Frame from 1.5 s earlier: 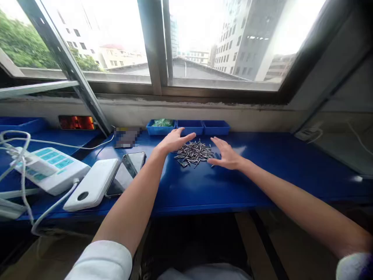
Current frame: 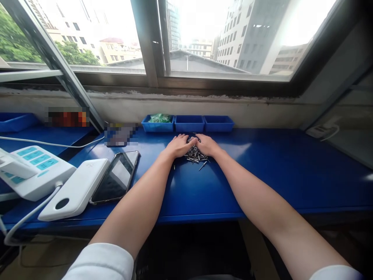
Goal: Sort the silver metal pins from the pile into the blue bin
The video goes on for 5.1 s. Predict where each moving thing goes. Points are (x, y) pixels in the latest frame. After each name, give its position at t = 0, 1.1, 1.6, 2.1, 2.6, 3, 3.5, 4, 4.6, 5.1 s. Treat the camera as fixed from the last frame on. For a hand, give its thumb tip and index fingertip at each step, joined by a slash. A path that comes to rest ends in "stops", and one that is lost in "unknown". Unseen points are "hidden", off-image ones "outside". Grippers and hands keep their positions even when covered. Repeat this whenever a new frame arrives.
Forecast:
silver metal pin: hidden hidden hidden (213, 160) (213, 160) (213, 160) (217, 160) (198, 140) (193, 135) (193, 130)
left hand: (195, 140)/(189, 136) (203, 137)/(195, 141) (197, 136)/(198, 138) (182, 128)/(183, 133) (184, 135)/(184, 137) (179, 138)/(181, 135) (179, 137)/(181, 135) (195, 140)/(196, 141) (191, 138)/(195, 139) (186, 134)/(187, 125)
right hand: (193, 138)/(194, 135) (201, 176)/(209, 144) (187, 162)/(194, 135) (194, 133)/(196, 129) (203, 134)/(203, 136) (212, 138)/(213, 139) (215, 159)/(219, 159) (200, 141)/(202, 139) (196, 133)/(195, 136) (198, 133)/(197, 129)

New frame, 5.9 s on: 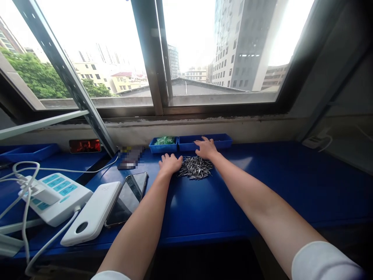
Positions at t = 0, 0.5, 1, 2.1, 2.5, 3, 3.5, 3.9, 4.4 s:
silver metal pin: hidden hidden hidden (201, 146) (195, 153) (194, 153) (216, 136) (219, 137) hidden
left hand: (181, 156)/(174, 156) (191, 153)/(183, 153) (183, 155)/(183, 156) (191, 151)/(191, 149) (198, 155)/(198, 156) (191, 154)/(193, 155) (178, 161)/(177, 161) (179, 164)/(176, 166) (182, 168)/(178, 168)
right hand: (197, 150)/(194, 142) (209, 145)/(207, 135) (214, 146)/(214, 138) (201, 144)/(203, 149) (195, 151)/(200, 152) (197, 152)/(196, 153) (212, 148)/(216, 138) (212, 150)/(218, 139) (209, 151)/(215, 140)

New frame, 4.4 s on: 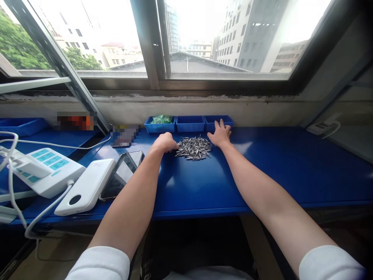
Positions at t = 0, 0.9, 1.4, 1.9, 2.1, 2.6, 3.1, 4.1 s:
silver metal pin: hidden (189, 133) (191, 130) (199, 118) (208, 118) hidden hidden hidden
left hand: (178, 149)/(174, 149) (192, 127)/(189, 130) (189, 128)/(187, 137) (180, 125)/(178, 128) (178, 129)/(177, 129) (186, 135)/(179, 135) (191, 135)/(187, 138) (195, 144)/(192, 138)
right hand: (208, 133)/(215, 122) (189, 135)/(190, 140) (192, 128)/(192, 133) (200, 125)/(203, 118) (204, 124)/(210, 118) (206, 127)/(214, 120) (205, 128)/(213, 121) (194, 140)/(195, 139)

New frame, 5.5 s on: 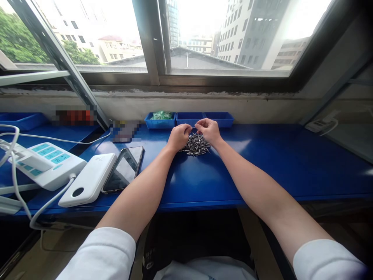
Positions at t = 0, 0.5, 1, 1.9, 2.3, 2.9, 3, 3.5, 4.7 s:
silver metal pin: (194, 127) (194, 127) (191, 128) (191, 129) (191, 130) (195, 124) (201, 120) (218, 118) (211, 116)
left hand: (190, 128)/(193, 130) (191, 129)/(193, 129) (188, 128)/(190, 129) (188, 131)/(191, 131) (189, 131)/(191, 130) (190, 131)/(187, 123) (190, 132)/(187, 124) (190, 133)/(186, 125) (194, 134)/(188, 131)
right hand: (194, 124)/(196, 126) (195, 125)/(196, 131) (194, 128)/(192, 127) (194, 130)/(192, 130) (193, 131)/(192, 131) (200, 126)/(198, 124) (204, 124)/(204, 121) (218, 123)/(219, 118) (210, 129)/(211, 118)

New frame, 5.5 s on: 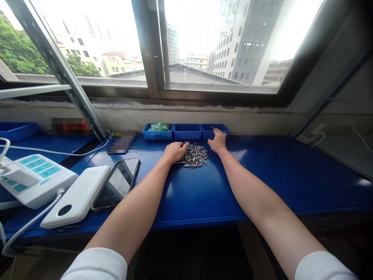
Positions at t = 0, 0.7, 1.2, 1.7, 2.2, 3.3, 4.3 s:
left hand: (189, 143)/(185, 149) (188, 144)/(187, 147) (190, 145)/(189, 147) (189, 144)/(188, 147) (186, 147)/(189, 146) (192, 143)/(193, 142) (182, 145)/(186, 145)
right hand: (210, 140)/(212, 129) (196, 142)/(196, 142) (190, 145)/(187, 147) (191, 147)/(190, 147) (193, 146)/(191, 143) (192, 136)/(194, 137) (189, 143)/(187, 139)

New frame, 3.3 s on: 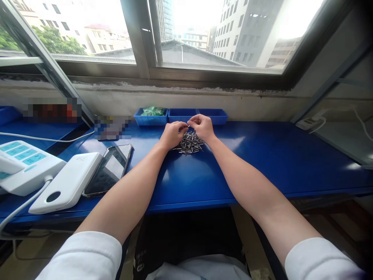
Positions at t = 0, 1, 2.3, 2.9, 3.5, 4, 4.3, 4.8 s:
silver metal pin: (188, 125) (181, 126) (192, 115) hidden hidden hidden hidden hidden
left hand: (187, 129)/(188, 128) (177, 130)/(181, 131) (180, 126)/(181, 121) (183, 131)/(179, 128) (186, 135)/(184, 132) (185, 134)/(184, 130) (188, 131)/(188, 129) (183, 125)/(184, 130)
right hand: (187, 121)/(189, 122) (184, 128)/(182, 124) (195, 123)/(194, 115) (202, 125)/(209, 114) (188, 132)/(189, 133) (191, 123)/(193, 125) (188, 120)/(191, 124) (186, 122)/(190, 130)

